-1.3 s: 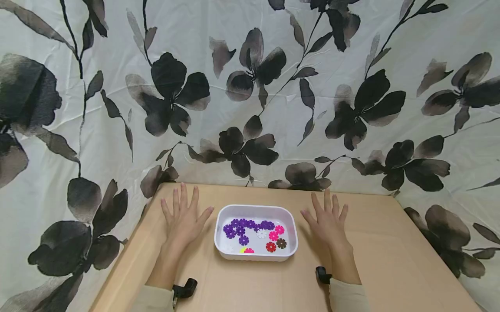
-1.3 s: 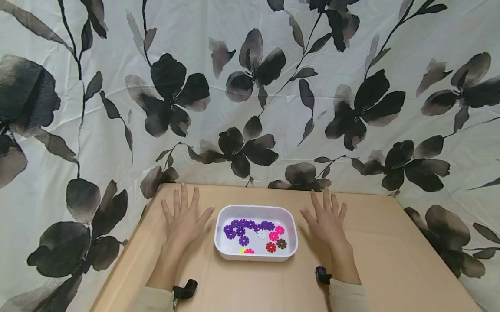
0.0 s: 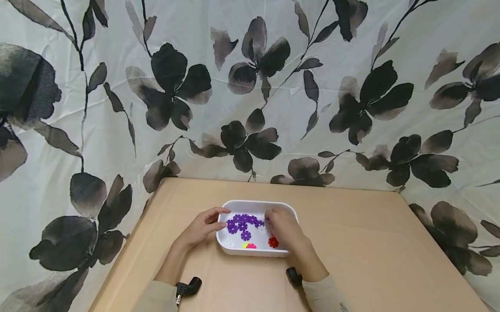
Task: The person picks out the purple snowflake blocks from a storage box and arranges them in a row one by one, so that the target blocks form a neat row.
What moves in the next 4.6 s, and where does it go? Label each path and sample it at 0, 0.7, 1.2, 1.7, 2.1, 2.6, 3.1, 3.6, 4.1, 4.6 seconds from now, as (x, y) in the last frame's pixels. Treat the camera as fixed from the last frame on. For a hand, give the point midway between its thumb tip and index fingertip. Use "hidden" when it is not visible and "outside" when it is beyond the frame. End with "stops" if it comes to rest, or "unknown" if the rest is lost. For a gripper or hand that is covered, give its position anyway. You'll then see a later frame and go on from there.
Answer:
purple snowflake block: hidden (312, 210) (310, 224) stops
purple snowflake block: (275, 224) (275, 224) (275, 224) (275, 224) (275, 224) (272, 225) (270, 227) (271, 225) (276, 217) (317, 216)
right hand: (265, 222) (312, 208) (310, 222) (307, 202) (282, 202) (267, 224) (268, 227) (266, 230) (275, 218) (317, 216)

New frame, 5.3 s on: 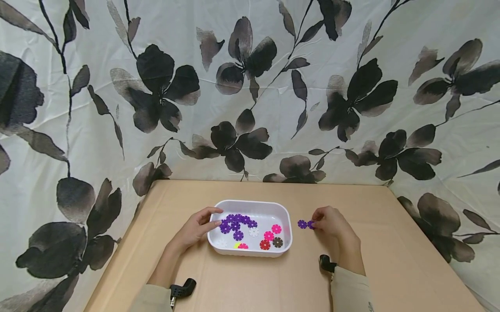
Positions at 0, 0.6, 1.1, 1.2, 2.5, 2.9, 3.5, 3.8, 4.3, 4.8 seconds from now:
purple snowflake block: (238, 235) (238, 235) (238, 235) (238, 235) (244, 236) (259, 218) (318, 214) (323, 222) (322, 224) (321, 226)
right hand: (312, 223) (263, 206) (233, 229) (231, 232) (243, 236) (259, 219) (317, 213) (323, 222) (321, 215) (295, 197)

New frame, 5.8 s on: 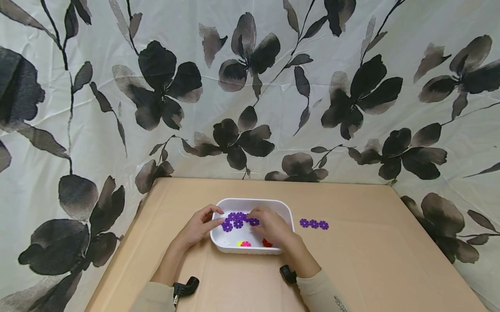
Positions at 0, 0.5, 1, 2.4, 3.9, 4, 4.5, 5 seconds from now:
purple snowflake block: (254, 222) (255, 225) (255, 225) (257, 224) (335, 220) (334, 221) (334, 224) hidden
right hand: (246, 225) (248, 231) (248, 228) (252, 230) (335, 219) (335, 220) (335, 222) (309, 191)

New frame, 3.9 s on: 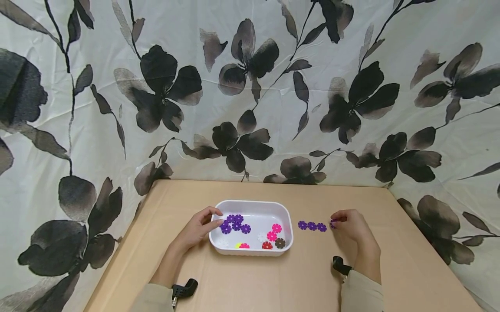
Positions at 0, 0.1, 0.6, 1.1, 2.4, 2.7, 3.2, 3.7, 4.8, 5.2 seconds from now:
purple snowflake block: (245, 229) (245, 229) (245, 229) (245, 229) (246, 230) (247, 231) (249, 232) (247, 232) (305, 199) (333, 213)
right hand: (333, 223) (332, 224) (333, 226) (307, 194) (240, 234) (244, 234) (248, 233) (242, 235) (306, 197) (332, 211)

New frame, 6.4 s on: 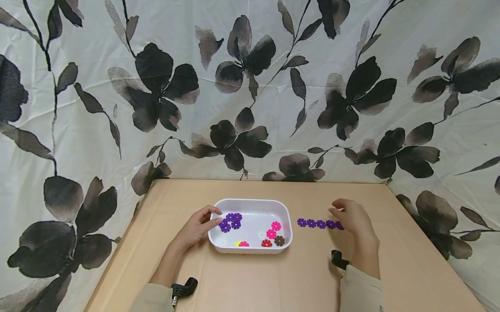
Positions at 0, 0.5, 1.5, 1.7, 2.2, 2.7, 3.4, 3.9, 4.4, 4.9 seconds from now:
purple snowflake block: (237, 217) (237, 217) hidden hidden hidden (240, 223) (241, 218) (274, 199) (330, 206) (352, 223)
right hand: (331, 209) (277, 199) (230, 227) (232, 228) (237, 225) (237, 227) (236, 222) (270, 201) (328, 206) (352, 223)

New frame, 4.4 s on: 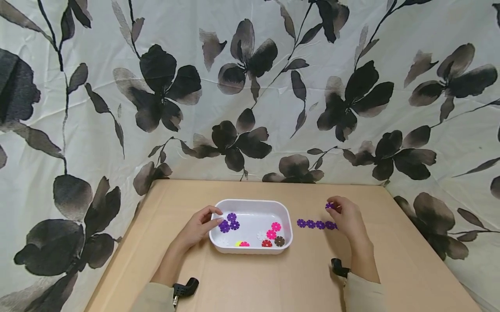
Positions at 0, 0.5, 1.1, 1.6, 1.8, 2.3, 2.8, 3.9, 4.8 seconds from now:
purple snowflake block: (330, 206) (351, 223) stops
right hand: (327, 206) (350, 223) (348, 223) (338, 211) (318, 202) (278, 199) (240, 205) (230, 228) (233, 232)

